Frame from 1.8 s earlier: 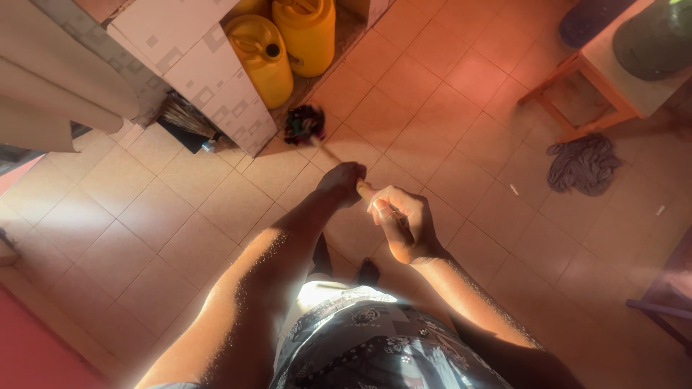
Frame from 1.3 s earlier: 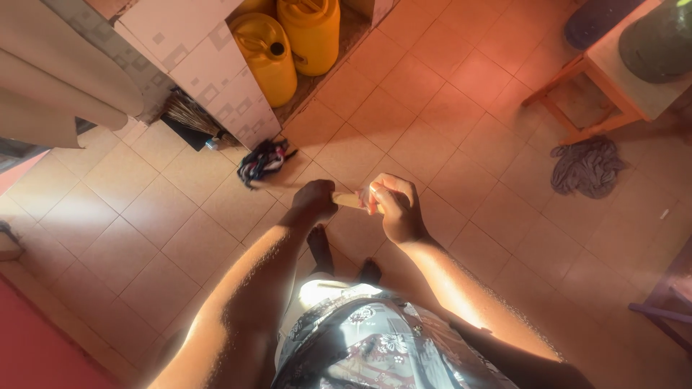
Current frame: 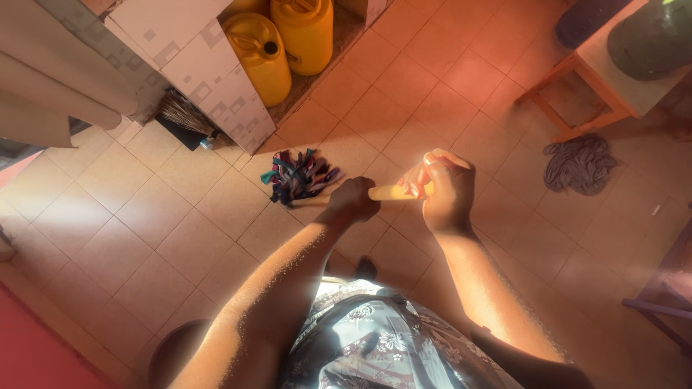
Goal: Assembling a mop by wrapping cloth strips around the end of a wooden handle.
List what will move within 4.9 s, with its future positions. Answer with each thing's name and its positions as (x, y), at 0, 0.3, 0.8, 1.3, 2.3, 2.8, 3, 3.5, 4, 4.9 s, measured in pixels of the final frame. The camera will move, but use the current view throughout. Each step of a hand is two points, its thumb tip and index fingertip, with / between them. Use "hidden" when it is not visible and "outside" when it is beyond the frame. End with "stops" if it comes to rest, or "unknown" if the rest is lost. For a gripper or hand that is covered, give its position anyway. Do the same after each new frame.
wooden-handled mop with multicolored cloth strips: (297, 179) (238, 235) (262, 192) (314, 145) (321, 156) (323, 152) (321, 152) (324, 156) (326, 145) (343, 142)
left hand: (374, 197)/(372, 197) (343, 223)/(342, 218) (360, 188)/(351, 189) (370, 206)/(365, 199) (373, 210)/(367, 203) (383, 198)/(382, 188) (359, 211)/(363, 198) (322, 238)/(327, 213) (327, 231)/(326, 218) (386, 191)/(389, 180)
right hand: (430, 160)/(428, 185) (413, 163)/(413, 183) (380, 189)/(381, 207) (336, 235)/(345, 237) (357, 217)/(370, 229) (364, 202)/(367, 213) (346, 213)/(345, 223) (337, 227)/(338, 229) (336, 226)/(332, 230) (343, 226)/(340, 228)

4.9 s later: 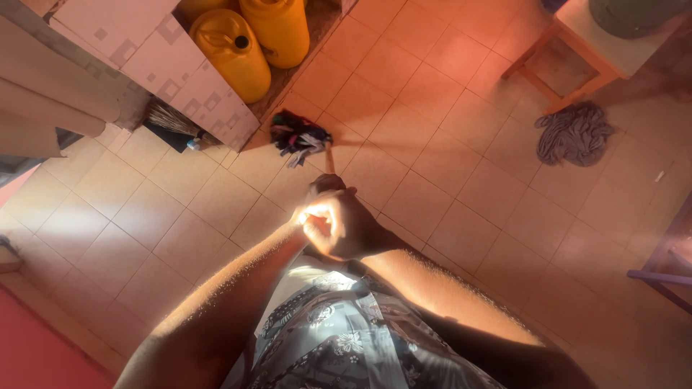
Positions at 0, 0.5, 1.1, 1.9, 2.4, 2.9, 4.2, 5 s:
wooden-handled mop with multicolored cloth strips: (302, 137) (332, 142) (243, 208) (200, 177) (164, 201) (175, 250) (159, 232) (130, 226)
left hand: (354, 184)/(356, 173) (406, 194)/(402, 179) (330, 206)/(323, 206) (303, 207)/(293, 192) (266, 201)/(253, 197) (275, 201)/(271, 203) (274, 193)/(269, 195) (241, 204)/(238, 202)
right hand: (305, 222)/(303, 224) (403, 182)/(396, 191) (339, 183)/(347, 201) (284, 208)/(289, 216) (251, 199)/(258, 207) (253, 149)/(268, 173) (240, 154)/(238, 158) (244, 182)/(238, 185)

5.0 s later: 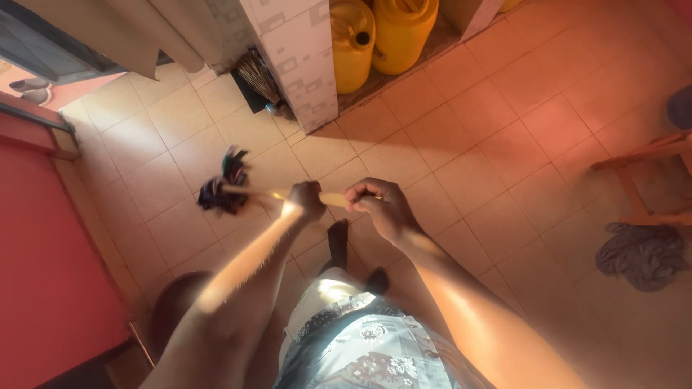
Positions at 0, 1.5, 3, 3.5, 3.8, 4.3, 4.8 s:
wooden-handled mop with multicolored cloth strips: (228, 188) (333, 202) (291, 213) (359, 155) (356, 167) (307, 191) (357, 154)
left hand: (320, 201)/(318, 197) (403, 219)/(400, 219) (398, 219)/(389, 219) (405, 186)/(402, 182) (430, 183)/(419, 178) (396, 204)/(384, 205) (408, 173)/(407, 176)
right hand: (357, 198)/(350, 199) (475, 218)/(457, 224) (459, 203)/(445, 218) (390, 187)/(394, 211) (461, 141)/(443, 169) (455, 159)/(443, 183) (413, 169)/(409, 186)

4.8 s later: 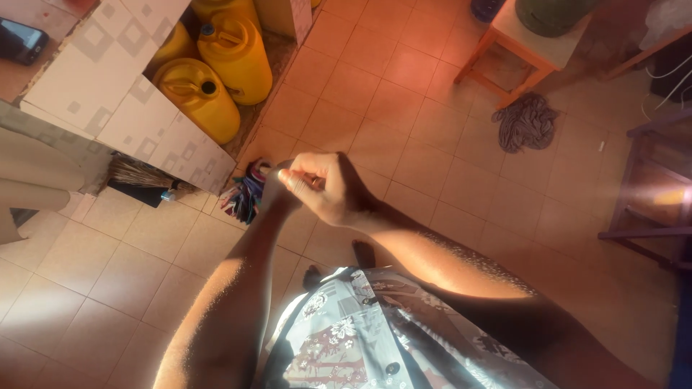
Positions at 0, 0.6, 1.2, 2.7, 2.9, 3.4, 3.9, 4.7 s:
wooden-handled mop with multicolored cloth strips: (248, 191) (228, 239) (242, 190) (262, 207) (258, 215) (238, 250) (247, 182) (232, 263)
left hand: (308, 178)/(310, 181) (313, 199)/(309, 204) (292, 196)/(289, 192) (323, 184)/(322, 176) (317, 177)/(311, 178) (317, 193)/(312, 201) (257, 189)/(271, 204) (315, 199)/(306, 207)
right hand: (282, 177)/(292, 190) (323, 149)/(328, 172) (261, 206)/(271, 211) (289, 165)/(295, 181) (300, 140)/(302, 161) (317, 136)/(321, 156) (256, 199)/(271, 207) (318, 124)/(324, 149)

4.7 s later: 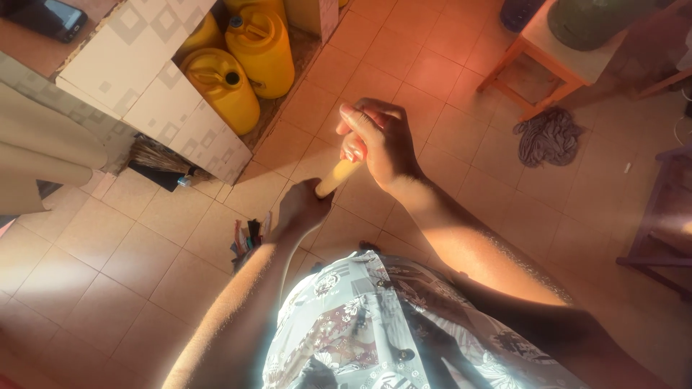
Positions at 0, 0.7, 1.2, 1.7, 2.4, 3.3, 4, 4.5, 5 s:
wooden-handled mop with multicolored cloth strips: (250, 239) (253, 212) (250, 249) (241, 212) (216, 264) (249, 237) (214, 224) (252, 183) (187, 302)
left hand: (334, 187)/(324, 195) (325, 172)/(310, 177) (325, 193)/(316, 199) (304, 190)/(301, 193) (315, 208)/(308, 202) (325, 203)/(326, 204) (302, 192)/(301, 190) (325, 196)/(326, 188) (302, 225)/(299, 226)
right hand: (347, 110)/(349, 136) (316, 118)/(325, 142) (329, 132)/(333, 153) (306, 168)/(316, 192) (321, 147)/(320, 171) (334, 130)/(336, 157) (269, 176)/(286, 195) (311, 159)/(319, 179) (322, 142)/(327, 165)

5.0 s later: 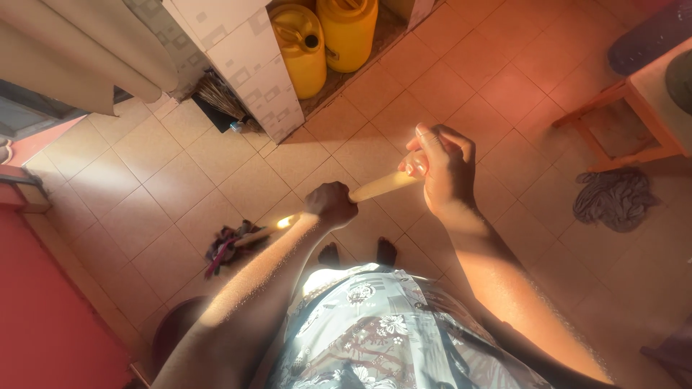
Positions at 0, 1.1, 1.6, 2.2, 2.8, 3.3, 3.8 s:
wooden-handled mop with multicolored cloth strips: (234, 246) (320, 191) (228, 251) (309, 140) (324, 154) (249, 206) (289, 153)
left hand: (351, 205)/(347, 205) (399, 190)/(396, 184) (331, 219)/(329, 218) (380, 165)/(365, 167) (393, 182)/(390, 181) (340, 199)/(336, 201) (383, 162)/(369, 167)
right hand: (419, 130)/(414, 156) (456, 138)/(448, 157) (356, 164)/(358, 184) (341, 200)/(355, 204) (446, 142)/(442, 166) (374, 149)/(369, 172) (383, 172)/(379, 184)

